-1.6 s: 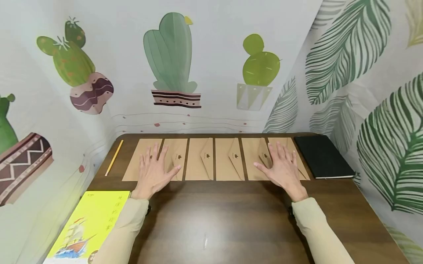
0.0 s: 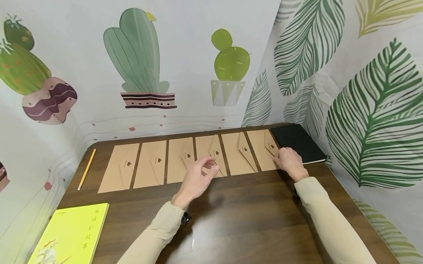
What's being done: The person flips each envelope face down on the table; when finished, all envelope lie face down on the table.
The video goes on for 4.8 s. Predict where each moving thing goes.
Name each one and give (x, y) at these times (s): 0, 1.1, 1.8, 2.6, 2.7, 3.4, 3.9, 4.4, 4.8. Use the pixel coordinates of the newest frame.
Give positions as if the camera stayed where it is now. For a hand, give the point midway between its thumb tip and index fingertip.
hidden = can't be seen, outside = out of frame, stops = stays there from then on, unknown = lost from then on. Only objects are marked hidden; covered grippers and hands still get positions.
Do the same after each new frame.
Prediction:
brown paper envelope: (264, 149) (265, 148) (268, 149) (269, 148) (270, 148) (269, 147) (271, 148) (273, 147) (275, 145)
left hand: (219, 164) (242, 169) (266, 166) (270, 161) (271, 160) (270, 160) (269, 161) (270, 163) (274, 165)
right hand: (279, 161) (285, 157) (288, 156) (288, 155) (288, 155) (286, 152) (287, 153) (287, 150) (288, 147)

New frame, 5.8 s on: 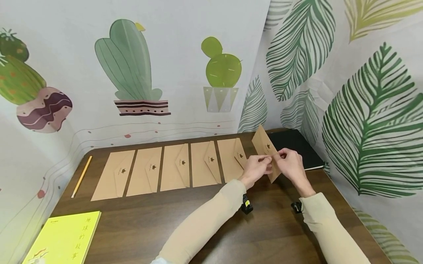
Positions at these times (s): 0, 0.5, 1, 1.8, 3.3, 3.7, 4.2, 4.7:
left hand: (274, 158) (273, 153) (270, 157) (259, 159) (260, 173) (259, 173) (251, 170) (235, 175)
right hand: (277, 156) (272, 160) (270, 166) (271, 164) (277, 170) (275, 169) (259, 165) (248, 172)

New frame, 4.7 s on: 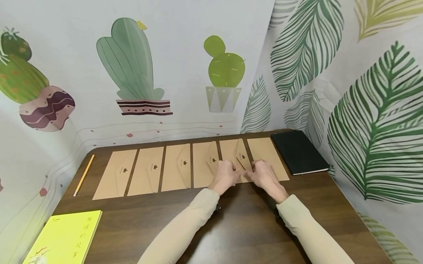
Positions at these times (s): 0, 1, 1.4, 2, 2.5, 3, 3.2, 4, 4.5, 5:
brown paper envelope: (236, 160) (236, 160) (236, 160) (236, 158) (237, 158) (236, 158) (237, 158) (242, 155) (243, 155) (239, 154)
left hand: (237, 177) (228, 175) (226, 174) (230, 171) (231, 170) (230, 168) (230, 169) (236, 173) (244, 163) (246, 157)
right hand: (251, 173) (252, 173) (256, 170) (258, 167) (259, 166) (250, 164) (249, 164) (253, 161) (253, 163) (248, 161)

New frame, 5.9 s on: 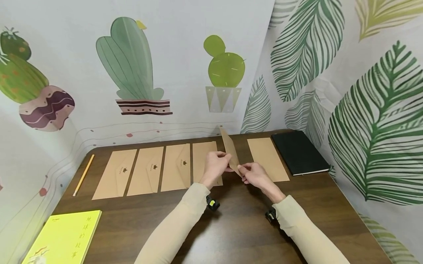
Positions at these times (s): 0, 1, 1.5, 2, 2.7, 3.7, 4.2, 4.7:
brown paper envelope: (231, 152) (235, 157) (237, 160) stops
left hand: (232, 156) (228, 169) (229, 177) (230, 178) (222, 167) (202, 168) (198, 171) (195, 172)
right hand: (239, 169) (247, 167) (251, 174) (253, 176) (232, 170) (218, 181) (220, 179) (224, 176)

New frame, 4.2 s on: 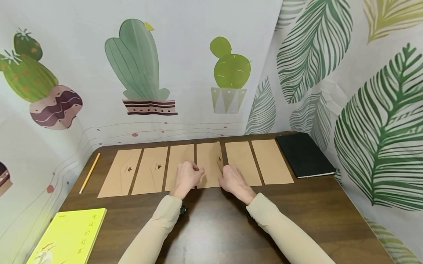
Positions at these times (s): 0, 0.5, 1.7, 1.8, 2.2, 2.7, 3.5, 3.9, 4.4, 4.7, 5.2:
left hand: (202, 172) (199, 173) (203, 170) (203, 171) (206, 173) (211, 176) (217, 160) (214, 161) (207, 162) (202, 162) (199, 165)
right hand: (224, 180) (228, 177) (223, 168) (223, 169) (225, 166) (225, 165) (216, 164) (213, 170) (211, 175) (212, 174) (218, 170)

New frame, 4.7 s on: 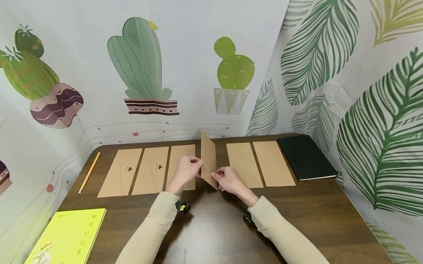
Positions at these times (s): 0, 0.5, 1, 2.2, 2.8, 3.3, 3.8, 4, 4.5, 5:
brown paper envelope: (209, 159) (210, 160) (213, 165) stops
left hand: (204, 163) (200, 165) (201, 180) (201, 178) (188, 171) (179, 173) (175, 172) (173, 172) (167, 175) (169, 174)
right hand: (213, 176) (219, 171) (223, 172) (221, 179) (196, 178) (191, 182) (190, 183) (191, 181) (194, 179) (198, 174)

